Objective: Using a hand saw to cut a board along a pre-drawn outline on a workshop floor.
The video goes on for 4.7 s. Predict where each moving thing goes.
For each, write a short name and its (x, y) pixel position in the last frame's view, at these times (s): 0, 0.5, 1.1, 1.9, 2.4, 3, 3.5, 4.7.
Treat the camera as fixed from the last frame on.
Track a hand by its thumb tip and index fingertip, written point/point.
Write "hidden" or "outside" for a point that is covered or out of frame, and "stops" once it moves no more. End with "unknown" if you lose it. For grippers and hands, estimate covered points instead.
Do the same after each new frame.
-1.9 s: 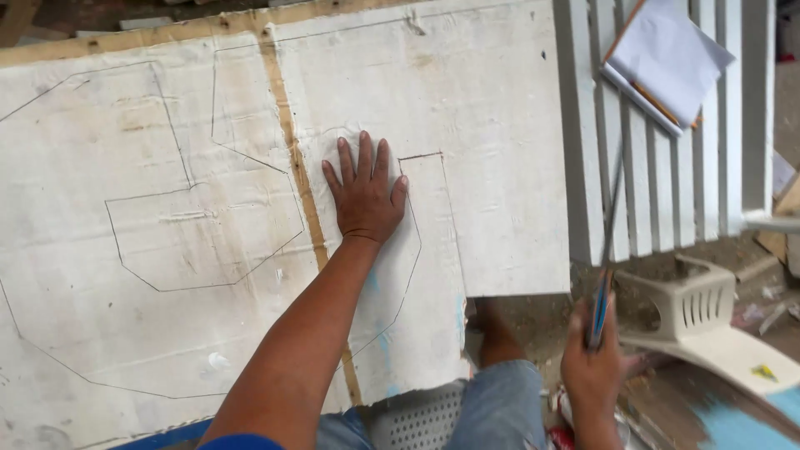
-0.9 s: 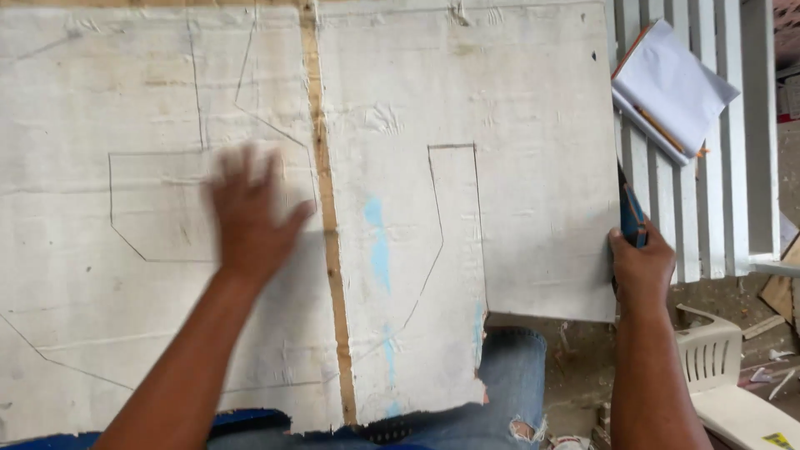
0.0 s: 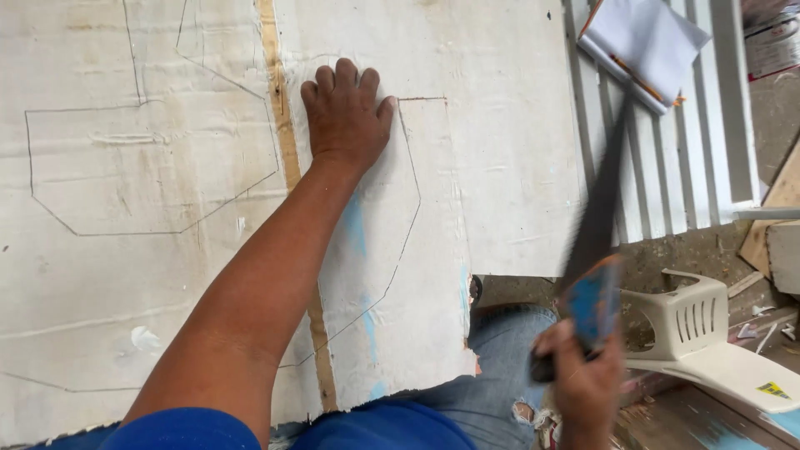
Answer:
hand saw with blue and orange handle: (598, 231) (469, 268) (475, 269) (474, 264) (456, 275) (487, 288) (495, 273) (482, 284)
left hand: (388, 99)/(368, 85) (395, 87)/(361, 41) (399, 97)/(364, 42) (398, 91)/(363, 42) (399, 95)/(365, 41) (405, 109)/(368, 47) (403, 99)/(368, 45) (401, 101)/(368, 46)
right hand: (564, 319)/(576, 316) (495, 387)/(523, 337) (517, 398)/(528, 355) (510, 393)/(524, 345) (503, 415)/(506, 375) (536, 413)/(549, 365) (547, 400)/(561, 345) (527, 415)/(540, 368)

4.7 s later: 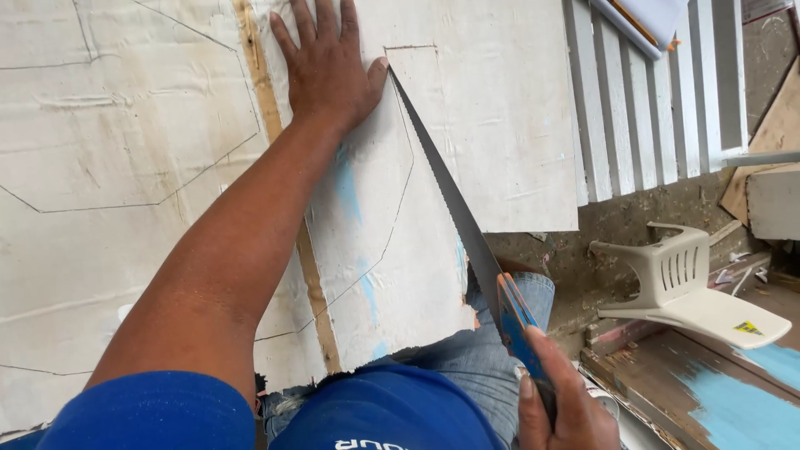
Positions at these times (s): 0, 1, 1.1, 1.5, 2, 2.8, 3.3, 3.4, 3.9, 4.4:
hand saw with blue and orange handle: (479, 250) (475, 229) (471, 231) (494, 244) (486, 233) (479, 226) (473, 230) (480, 229) (475, 224) (493, 231)
right hand: (527, 376)/(539, 329) (522, 373)/(535, 307) (510, 365)/(522, 300) (548, 379)/(560, 311) (537, 368)/(546, 303) (527, 364)/(535, 298) (532, 374)/(540, 310) (526, 367)/(533, 300) (534, 360)/(540, 291) (554, 360)/(576, 278)

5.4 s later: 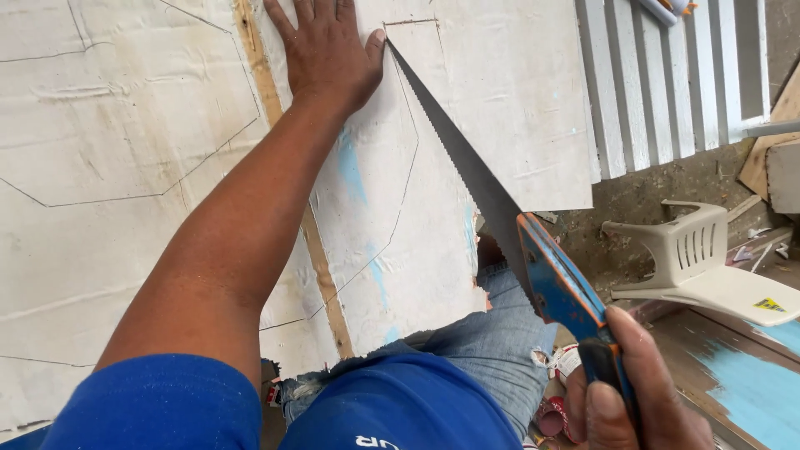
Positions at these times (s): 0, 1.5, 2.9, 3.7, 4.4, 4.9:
hand saw with blue and orange handle: (502, 212) (520, 221) (500, 221) (487, 225) (483, 216) (490, 211)
right hand: (603, 382)/(610, 310) (607, 391)/(624, 321) (593, 395)/(618, 308) (542, 367)/(552, 303) (543, 354)/(548, 295) (559, 350)/(563, 292)

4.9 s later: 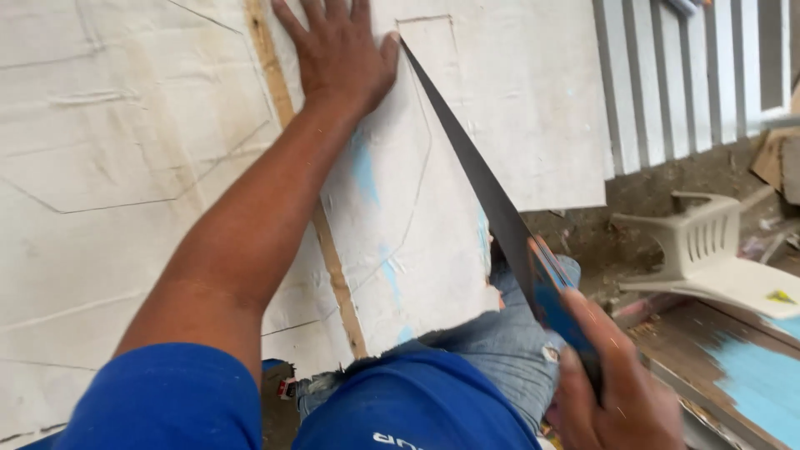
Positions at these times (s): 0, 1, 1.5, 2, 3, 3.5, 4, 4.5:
hand saw with blue and orange handle: (505, 219) (500, 204) (491, 217) (504, 234) (493, 213) (503, 213) (502, 216) (514, 201)
left hand: (395, 35)/outside (397, 35)/outside (395, 35)/outside (394, 46)/outside (393, 49)/outside (395, 51)/outside (398, 60)/outside (400, 67)/(360, 0)
right hand: (576, 361)/(580, 302) (562, 342)/(570, 279) (546, 344)/(555, 295) (574, 368)/(568, 309) (569, 358)/(568, 293) (573, 359)/(572, 295) (576, 360)/(575, 293) (582, 347)/(582, 281)

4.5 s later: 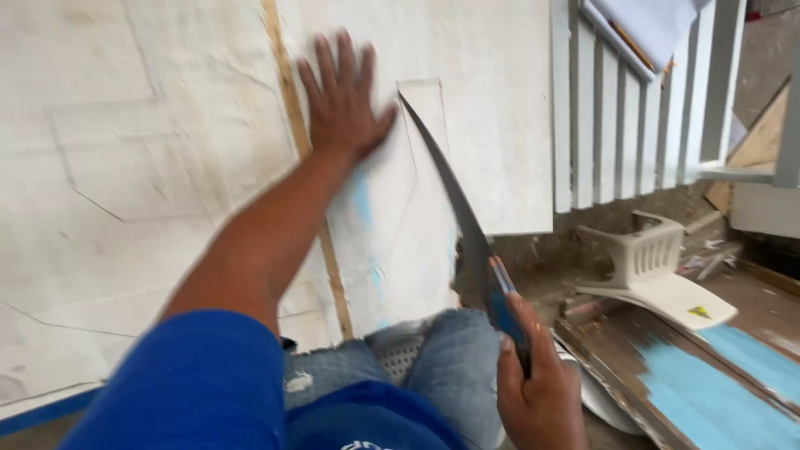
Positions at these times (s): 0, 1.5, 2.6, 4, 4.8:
hand saw with blue and orange handle: (475, 244) (465, 258) (470, 287) (469, 279) (468, 271)
left hand: (400, 113)/(371, 55) (389, 101)/(349, 45) (389, 104)/(349, 45) (397, 116)/(348, 49) (397, 113)/(348, 47)
right hand: (508, 356)/(515, 310) (495, 368)/(511, 315) (503, 401)/(508, 356) (507, 382)/(512, 338) (501, 373)/(523, 330)

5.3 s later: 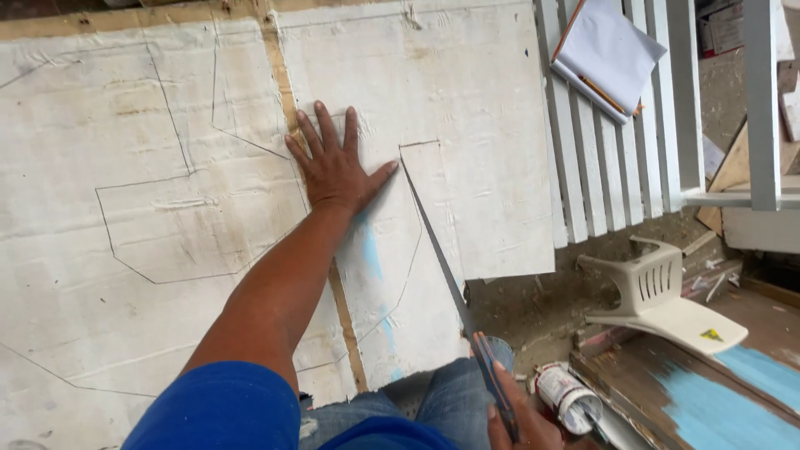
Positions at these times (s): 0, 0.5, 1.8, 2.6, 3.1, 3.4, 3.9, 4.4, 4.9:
right hand: (491, 405)/(501, 364) (493, 404)/(500, 359) (472, 407)/(473, 359) (483, 393)/(468, 349) (485, 395)/(468, 355) (486, 384)/(468, 345) (492, 395)/(474, 355) (488, 379)/(477, 342) (499, 378)/(478, 367)

